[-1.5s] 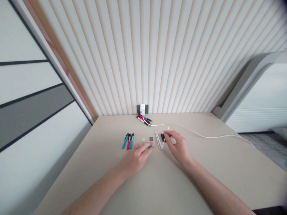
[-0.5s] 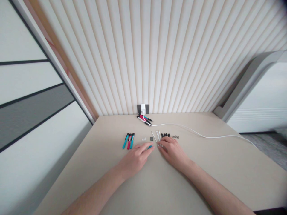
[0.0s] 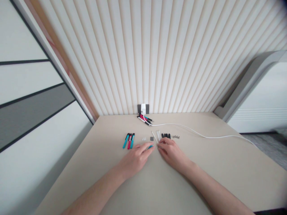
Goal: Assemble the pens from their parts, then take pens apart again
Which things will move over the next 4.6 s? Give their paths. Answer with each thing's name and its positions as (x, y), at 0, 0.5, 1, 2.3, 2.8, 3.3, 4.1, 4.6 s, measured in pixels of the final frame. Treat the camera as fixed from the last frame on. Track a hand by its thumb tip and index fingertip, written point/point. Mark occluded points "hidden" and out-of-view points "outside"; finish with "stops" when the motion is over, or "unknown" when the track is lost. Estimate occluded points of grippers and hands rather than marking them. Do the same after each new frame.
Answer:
left hand: (147, 154)/(155, 149) (146, 154)/(156, 149) (146, 154)/(156, 149) (146, 154)/(156, 149) (146, 154)/(156, 149) (146, 151)/(155, 143) (146, 145)/(145, 135) (146, 148)/(148, 146)
right hand: (161, 148)/(157, 149) (161, 148)/(158, 151) (161, 148)/(156, 150) (159, 148)/(156, 149) (158, 148)/(156, 150) (154, 154)/(152, 149) (155, 151)/(153, 151) (161, 142)/(159, 141)

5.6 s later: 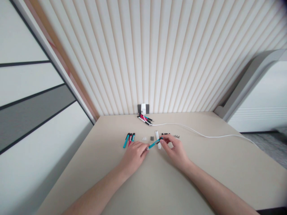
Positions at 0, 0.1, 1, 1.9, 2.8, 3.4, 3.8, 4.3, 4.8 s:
teal pen barrel with black clip: (155, 143) (156, 141) (160, 150) (152, 146) (138, 139) (138, 139) (137, 139) (132, 140) (132, 140)
left hand: (147, 151)/(150, 150) (146, 150)/(150, 148) (151, 153)/(153, 148) (152, 158)/(153, 154) (139, 148)/(140, 148) (137, 146)/(139, 147) (137, 147)/(138, 147) (132, 150)/(134, 137) (132, 150)/(133, 136)
right hand: (162, 141)/(160, 140) (163, 139)/(161, 138) (161, 141)/(161, 139) (156, 145)/(153, 139) (150, 158)/(149, 158) (150, 158)/(148, 157) (152, 157)/(151, 159) (153, 151)/(152, 151) (147, 140)/(147, 141)

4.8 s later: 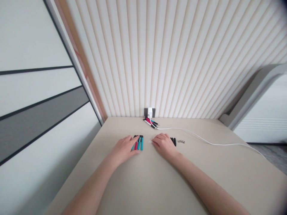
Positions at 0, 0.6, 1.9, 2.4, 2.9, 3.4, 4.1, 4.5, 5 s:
teal pen barrel with black clip: (153, 122) (153, 122) (153, 122) (153, 122) (153, 122) (153, 122) (153, 122) (153, 122) (163, 117)
black pen grip with white refill: (157, 124) (157, 124) (157, 124) (157, 124) (157, 124) (157, 124) (157, 124) (156, 123) (172, 120)
left hand: (138, 151)/(139, 137) (135, 148)/(139, 142) (149, 152)/(153, 148) (149, 153)/(153, 149) (149, 153)/(153, 149) (149, 154)/(154, 150) (152, 157)/(154, 155) (153, 157)/(154, 156) (153, 156)/(159, 151)
right hand: (153, 142)/(153, 143) (160, 141)/(157, 141) (165, 152)/(163, 152) (166, 152)/(164, 153) (166, 152)/(165, 154) (164, 149)/(162, 149) (163, 125)/(161, 126) (159, 124)/(158, 125) (176, 122)/(173, 123)

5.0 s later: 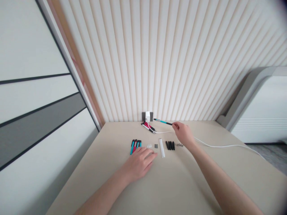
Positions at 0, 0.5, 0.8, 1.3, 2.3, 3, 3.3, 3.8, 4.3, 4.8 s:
teal pen barrel with black clip: (161, 121) (148, 150) (149, 152) (151, 154) (147, 150) (149, 149) (149, 149) (151, 149) (151, 147) (152, 144)
black pen grip with white refill: (170, 124) (159, 149) (159, 153) (157, 154) (157, 152) (156, 152) (156, 153) (159, 150) (164, 147) (165, 146)
left hand: (151, 162)/(158, 156) (149, 152)/(149, 149) (149, 154)/(148, 154) (152, 157)/(152, 155) (147, 154)/(154, 151) (149, 154)/(151, 152) (149, 154)/(152, 153) (148, 152)/(151, 147) (144, 149)/(145, 147) (147, 148)/(147, 146)
right hand: (174, 125)/(172, 126) (164, 151)/(160, 151) (162, 151)/(162, 160) (160, 151)/(162, 166) (161, 152)/(159, 156) (160, 154)/(159, 156) (159, 155)/(158, 157) (163, 150)/(162, 157) (167, 144)/(167, 155) (167, 144)/(168, 155)

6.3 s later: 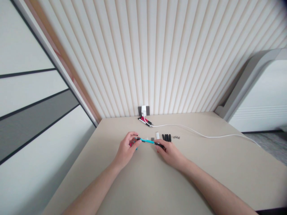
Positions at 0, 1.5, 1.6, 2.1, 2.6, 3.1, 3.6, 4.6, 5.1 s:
teal pen barrel with black clip: (145, 140) (141, 141) (141, 141) (138, 143) (127, 141) (124, 137) (125, 141) (127, 140) (125, 139)
black pen grip with white refill: (160, 145) (163, 146) (163, 147) (162, 146) (167, 141) (167, 144) (173, 141) (177, 149) (169, 141)
left hand: (141, 140)/(138, 136) (138, 138)/(137, 135) (138, 139)/(138, 136) (138, 139)/(139, 134) (129, 134)/(131, 129) (124, 136)/(127, 134) (125, 136)/(127, 135) (122, 137)/(123, 141) (124, 139)/(124, 141)
right hand: (158, 147)/(152, 144) (162, 146)/(158, 148) (162, 147)/(158, 148) (160, 145)/(160, 149) (165, 140)/(165, 145) (163, 142)/(163, 147) (169, 142)/(169, 147) (175, 155)/(177, 157) (163, 142)/(164, 146)

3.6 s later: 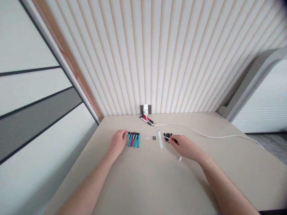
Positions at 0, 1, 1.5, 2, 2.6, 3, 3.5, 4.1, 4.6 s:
black pen grip with white refill: (174, 140) (178, 148) (170, 140) (164, 143) (161, 144) (164, 141) (163, 146) stops
small white plastic pen part: (180, 159) hidden hidden hidden (153, 144) (142, 138) (144, 138) stops
left hand: (126, 133)/(129, 133) (124, 135)/(125, 139) (126, 136)/(126, 139) (152, 147)/(152, 143) (152, 147)/(153, 144) (141, 140)/(143, 137) (144, 140)/(145, 138) (144, 140)/(147, 139) (144, 139)/(146, 140)
right hand: (171, 140)/(171, 146) (177, 153)/(178, 156) (164, 140)/(165, 144) (155, 141)/(156, 146) (153, 142)/(153, 148) (159, 138)/(156, 136) (157, 144)/(152, 139) (156, 145)/(151, 143) (156, 145)/(151, 144)

